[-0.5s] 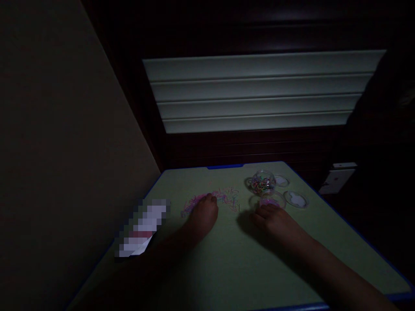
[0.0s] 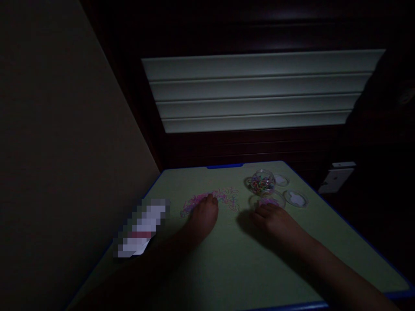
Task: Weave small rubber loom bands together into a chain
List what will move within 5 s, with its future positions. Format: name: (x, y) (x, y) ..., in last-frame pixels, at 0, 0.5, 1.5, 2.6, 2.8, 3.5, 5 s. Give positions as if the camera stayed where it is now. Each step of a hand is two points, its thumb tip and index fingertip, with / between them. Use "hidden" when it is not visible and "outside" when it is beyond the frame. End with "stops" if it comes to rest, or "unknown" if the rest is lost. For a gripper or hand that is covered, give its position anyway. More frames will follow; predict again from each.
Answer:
small rubber loom band: hidden hidden (235, 212) (242, 214) (244, 214) hidden hidden
left hand: (210, 207)/(214, 205) (209, 206)/(215, 203) (235, 213)/(236, 218) (236, 216)/(238, 221) stops
right hand: (258, 221)/(255, 223) (258, 220)/(255, 222) (256, 216)/(251, 213) (254, 223)/(249, 222) (253, 223)/(249, 222) (262, 211)/(256, 210) unknown

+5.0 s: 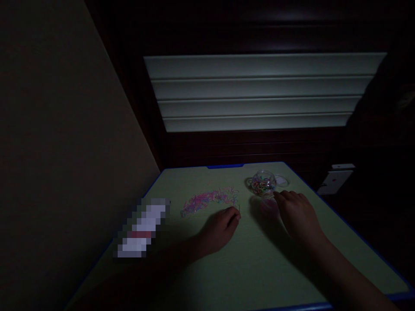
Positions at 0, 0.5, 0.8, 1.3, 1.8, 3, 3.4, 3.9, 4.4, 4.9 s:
left hand: (238, 217)/(239, 223) (238, 217)/(239, 223) (238, 217)/(238, 224) (239, 217)/(239, 223) (237, 216)/(238, 222) (227, 209)/(230, 211) (225, 211)/(230, 211) stops

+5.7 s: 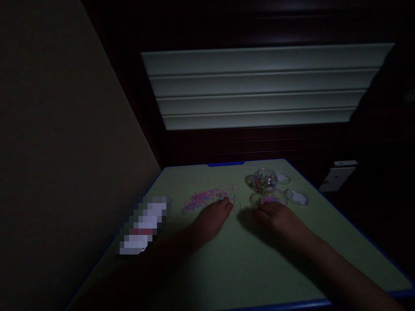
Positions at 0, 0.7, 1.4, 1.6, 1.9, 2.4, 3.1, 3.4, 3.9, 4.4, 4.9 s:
left hand: (224, 212)/(229, 212) (229, 212)/(232, 212) (238, 219)/(239, 219) (238, 219)/(239, 219) (239, 220)/(239, 220) (238, 220)/(238, 220) (237, 221)/(237, 221) (238, 221)/(238, 221) (238, 220)/(238, 221) (231, 210)/(231, 212) (225, 207)/(230, 208)
right hand: (260, 218)/(259, 221) (261, 214)/(257, 213) (256, 219)/(251, 219) (253, 221)/(251, 220) (256, 219)/(254, 222) (259, 217)/(257, 220) (281, 200)/(278, 203) (279, 200)/(276, 200) (263, 214)/(259, 213) (260, 221)/(257, 224) (259, 220)/(257, 225)

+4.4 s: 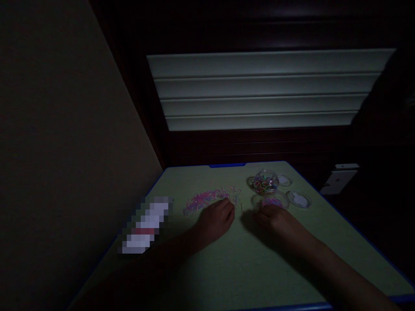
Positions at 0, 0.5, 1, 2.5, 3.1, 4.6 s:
left hand: (232, 211)/(233, 213) (226, 208)/(231, 209) (227, 208)/(232, 209) (225, 209)/(232, 208) (228, 207)/(231, 206) (242, 222)/(243, 221)

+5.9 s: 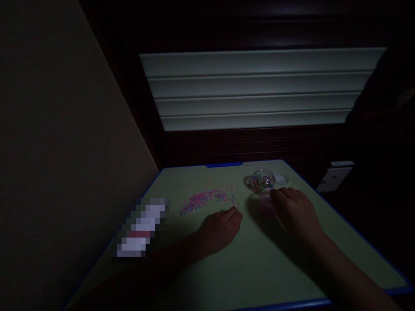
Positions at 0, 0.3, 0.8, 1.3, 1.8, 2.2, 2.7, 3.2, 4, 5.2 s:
left hand: (239, 221)/(240, 222) (238, 222)/(240, 221) (239, 221)/(240, 222) (238, 221)/(238, 221) (234, 212)/(235, 214) (236, 211)/(236, 210) (237, 210)/(235, 211) (237, 209)/(236, 211) (234, 209)/(235, 211) (237, 208)/(238, 209)
right hand: (274, 200)/(272, 200) (274, 200)/(272, 198) (264, 206)/(262, 206) (257, 222)/(257, 227) (255, 222)/(257, 226) (255, 222)/(256, 225) (254, 222)/(255, 225) (255, 221)/(256, 225) (254, 220)/(256, 225) (259, 212)/(255, 209)

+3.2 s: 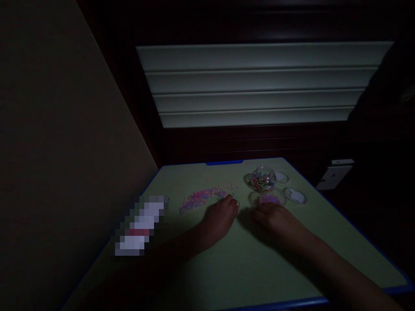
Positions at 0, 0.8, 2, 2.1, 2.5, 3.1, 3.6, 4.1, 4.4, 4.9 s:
small rubber loom band: hidden hidden (241, 204) (244, 204) (248, 206) (250, 208) hidden hidden hidden hidden
right hand: (256, 220)/(257, 224) (255, 219)/(257, 224) (260, 210)/(256, 208) (259, 211)/(253, 205) (257, 215)/(251, 208) (258, 214)/(258, 217) (261, 210)/(262, 215) (279, 198)/(278, 201) (278, 198)/(275, 199) (278, 199)/(274, 195)

